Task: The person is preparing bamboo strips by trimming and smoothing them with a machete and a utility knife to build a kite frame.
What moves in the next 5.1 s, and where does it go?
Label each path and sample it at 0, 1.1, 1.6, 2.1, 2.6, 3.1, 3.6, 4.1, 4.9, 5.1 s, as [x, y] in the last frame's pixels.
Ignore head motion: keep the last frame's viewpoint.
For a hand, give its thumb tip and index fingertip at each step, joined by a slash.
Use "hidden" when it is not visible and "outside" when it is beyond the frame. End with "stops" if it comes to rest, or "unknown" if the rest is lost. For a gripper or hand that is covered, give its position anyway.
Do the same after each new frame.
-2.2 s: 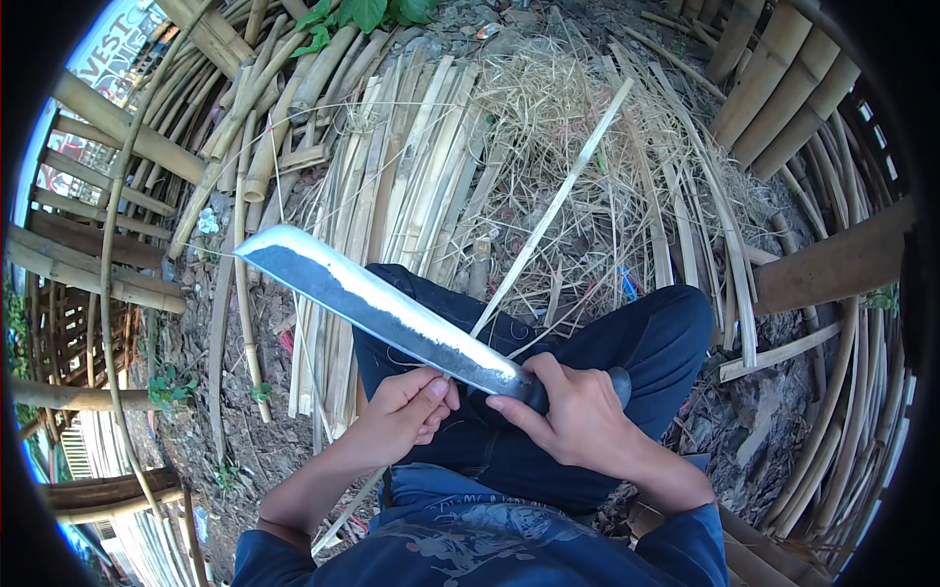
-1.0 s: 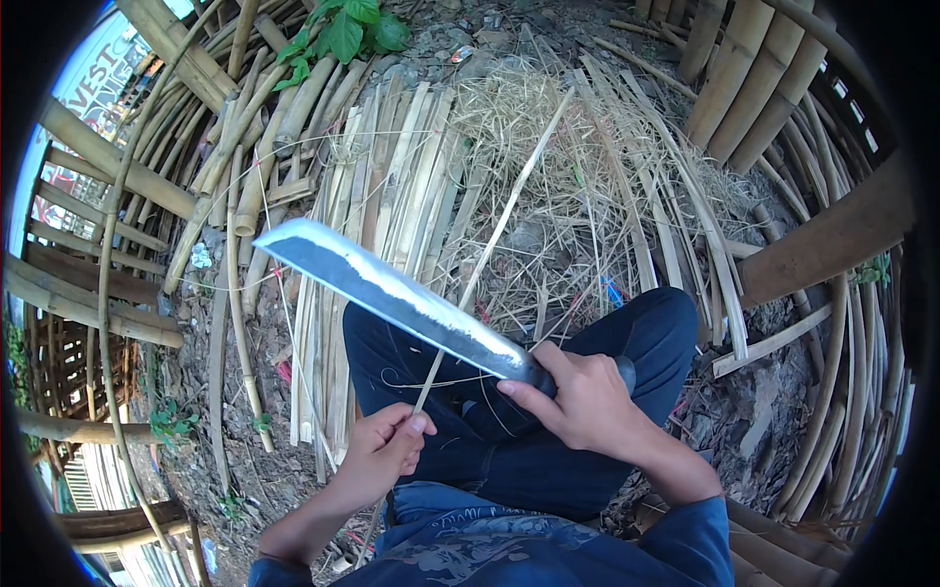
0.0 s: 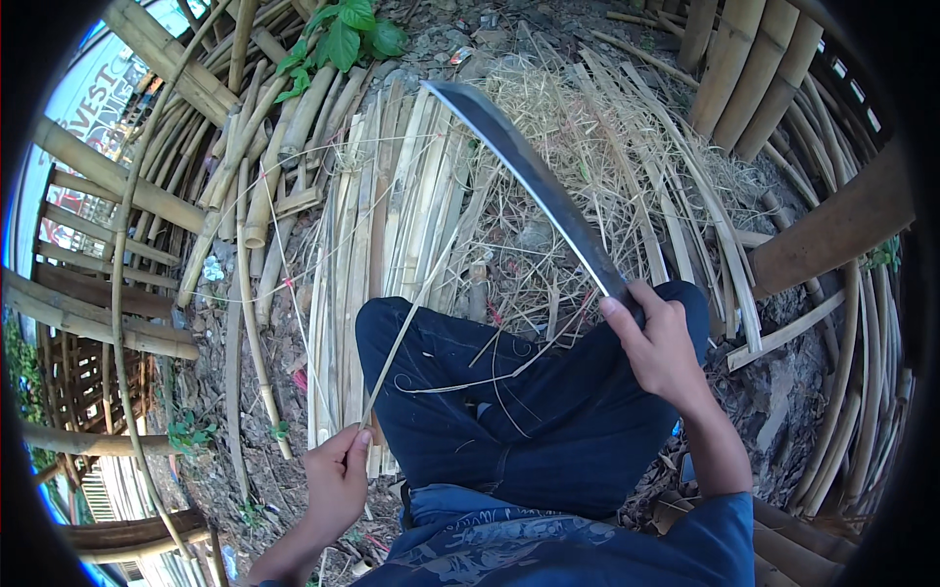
machete with dark handle: [561, 210] [435, 334] [576, 172] [606, 175] [548, 224] stops
small blue-handled utility knife: hidden hidden hidden hidden hidden hidden [691, 395] [665, 407] [645, 322] [629, 276]
thin shaved bamboo strip: [404, 330] [460, 308] [432, 349] [394, 311] [465, 267] [458, 272] [439, 288] [508, 297] [445, 356] [402, 362]
bunch of curly bamboo shavings: [492, 380] [492, 380] [492, 380] [492, 380] [492, 380] [492, 380] [492, 380] [492, 380] [510, 394] [487, 384]
left hand: [364, 434]/[373, 436] [406, 416]/[410, 401] [394, 443]/[398, 436] [383, 391]/[402, 401] [446, 319]/[469, 335] [441, 332]/[462, 344] [424, 338]/[440, 348] [478, 367]/[493, 374] [435, 441]/[458, 438] [404, 462]/[428, 456]
right hand: [606, 305]/[626, 318] [511, 404]/[553, 382] [612, 262]/[626, 284] [609, 201]/[629, 220] [633, 281]/[635, 286] [630, 296]/[642, 295] [693, 275]/[696, 255] [655, 418]/[669, 407] [530, 398]/[511, 382] [509, 392]/[503, 382]

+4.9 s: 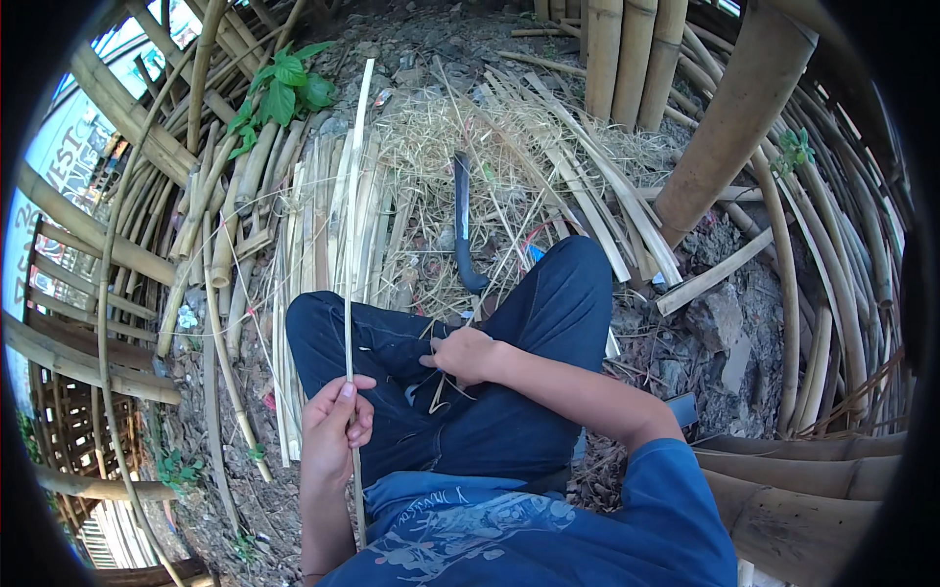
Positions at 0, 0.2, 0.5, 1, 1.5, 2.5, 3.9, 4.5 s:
small blue-handled utility knife: [524, 264] [486, 221] [411, 145] [578, 43] [432, 223] [413, 267] [394, 336] [396, 342]
thin shaved bamboo strip: [348, 308] [315, 315] [231, 313] [325, 300] [423, 276] [388, 288] [408, 282] [414, 280]
bunch of curly bamboo shavings: [448, 376] [426, 370] [464, 132] hidden hidden hidden hidden hidden
left hand: [348, 382]/[370, 381] [324, 402]/[346, 399] [260, 401]/[282, 395] [320, 366]/[341, 365] [390, 308]/[417, 312] [376, 340]/[395, 344] [387, 337]/[402, 344] [389, 343]/[405, 349]
right hand: [457, 368]/[437, 356] [438, 366]/[432, 358] [396, 179]/[414, 172] [559, 44]/[572, 60] [423, 232]/[424, 250] [421, 275]/[428, 288] [393, 326]/[408, 347] [394, 332]/[409, 352]

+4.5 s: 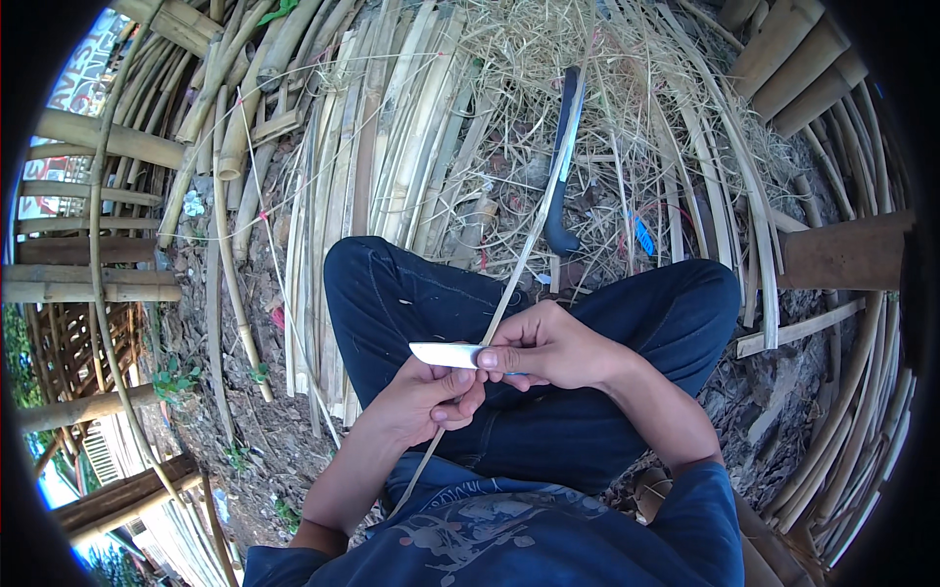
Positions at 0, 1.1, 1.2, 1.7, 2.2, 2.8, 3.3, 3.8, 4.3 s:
small blue-handled utility knife: [473, 357] [536, 270] [559, 224] [522, 285] [603, 217] [457, 356] [607, 195] [497, 110] [604, 62]
thin shaved bamboo strip: [517, 271] [497, 275] [498, 267] [491, 265] [531, 273] [511, 262] [519, 248] [456, 20] outside
left hand: [466, 365]/[484, 371] [451, 366]/[461, 378] [446, 372]/[456, 385] [461, 336]/[482, 332] [438, 406]/[456, 421] [452, 356]/[465, 382] [425, 393]/[430, 422] [428, 270]/[443, 255] unknown
right hand: [478, 357]/[490, 378] [540, 259]/[546, 283] [578, 223]/[579, 252] [495, 303]/[494, 312] [559, 229]/[563, 235] [463, 352]/[472, 387] [598, 209]/[580, 242] [447, 133]/[471, 146] [569, 78]/[610, 103]

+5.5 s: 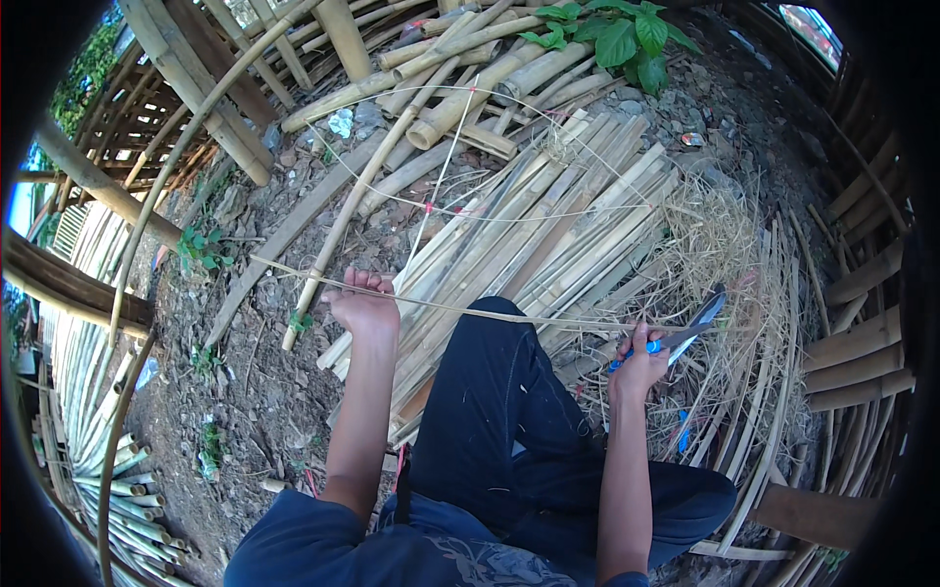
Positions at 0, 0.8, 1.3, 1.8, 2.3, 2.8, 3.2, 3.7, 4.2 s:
small blue-handled utility knife: [658, 345] [627, 258] [608, 247] [597, 245] stops
thin shaved bamboo strip: [470, 311] [440, 237] [433, 261] [433, 288] [430, 289] [431, 291] stops
left hand: [330, 283]/[354, 267] [298, 191]/[296, 187] [323, 189]/[321, 183] [313, 204]/[313, 201] [312, 210]/[312, 202] [315, 206]/[314, 199] [318, 205]/[318, 197] [325, 204]/[331, 202] [320, 203]/[327, 203]
right hand: [642, 321]/[649, 333] [608, 245]/[623, 248] [592, 239]/[595, 242] [583, 236]/[592, 234] [572, 230]/[576, 232] stops

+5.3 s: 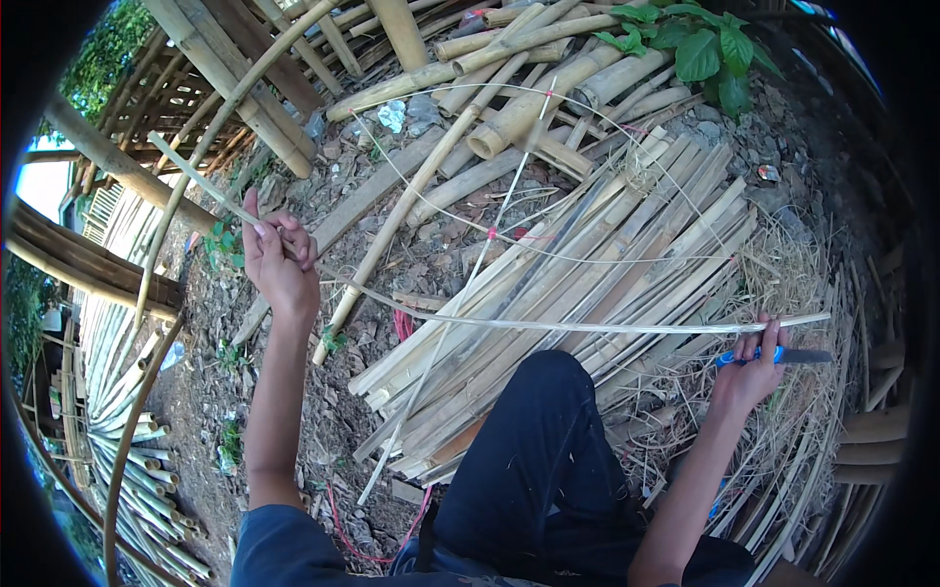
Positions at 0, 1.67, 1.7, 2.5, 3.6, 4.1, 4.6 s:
small blue-handled utility knife: [775, 355] [837, 498] [836, 495] [845, 484] [832, 497] [822, 506] [816, 509]
thin shaved bamboo strip: [477, 321] [843, 505] [839, 495] [503, 559] [625, 572] hidden hidden
right hand: [776, 325]/[774, 317] [856, 464]/[849, 460] [855, 463]/[849, 457] [859, 448]/[859, 421] [837, 472]/[826, 466] [827, 493]/[822, 483] [825, 493]/[819, 485]

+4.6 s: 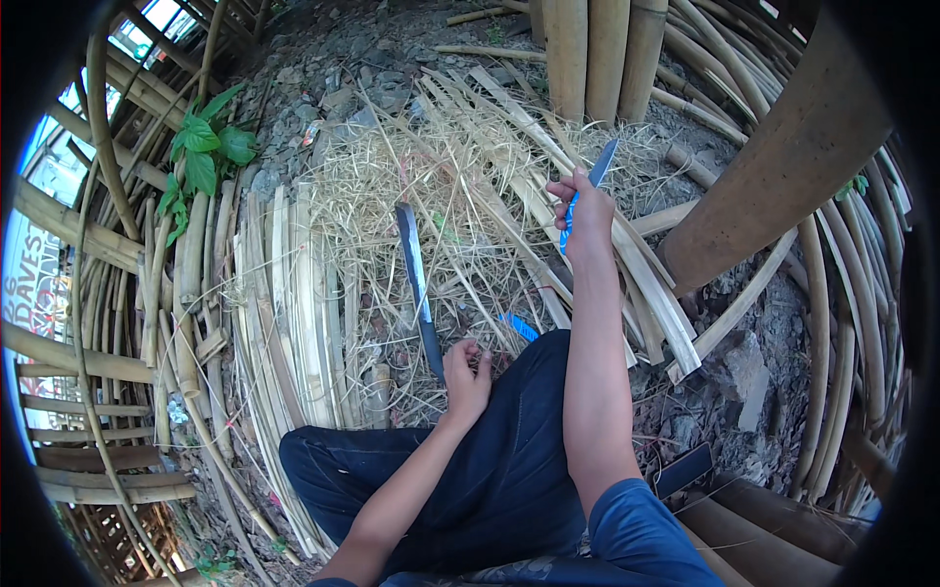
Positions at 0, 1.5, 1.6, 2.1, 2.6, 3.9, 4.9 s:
small blue-handled utility knife: [586, 191] [415, 298] [394, 349] [422, 388] stops
long flat bamboo strip: hidden hidden hidden hidden [588, 188] [408, 102] [271, 264]
left hand: [485, 354]/[467, 339] [357, 441]/[344, 412] [344, 420]/[330, 399] [342, 417]/[330, 401] [350, 415]/[341, 402] [352, 417]/[345, 407] [338, 415]/[335, 401]
right hand: [577, 171]/[564, 179] [430, 304]/[421, 287] [415, 353]/[403, 342] [412, 329]/[419, 316] [633, 239]/[633, 230] [629, 264]/[642, 262] [503, 337]/[527, 349]

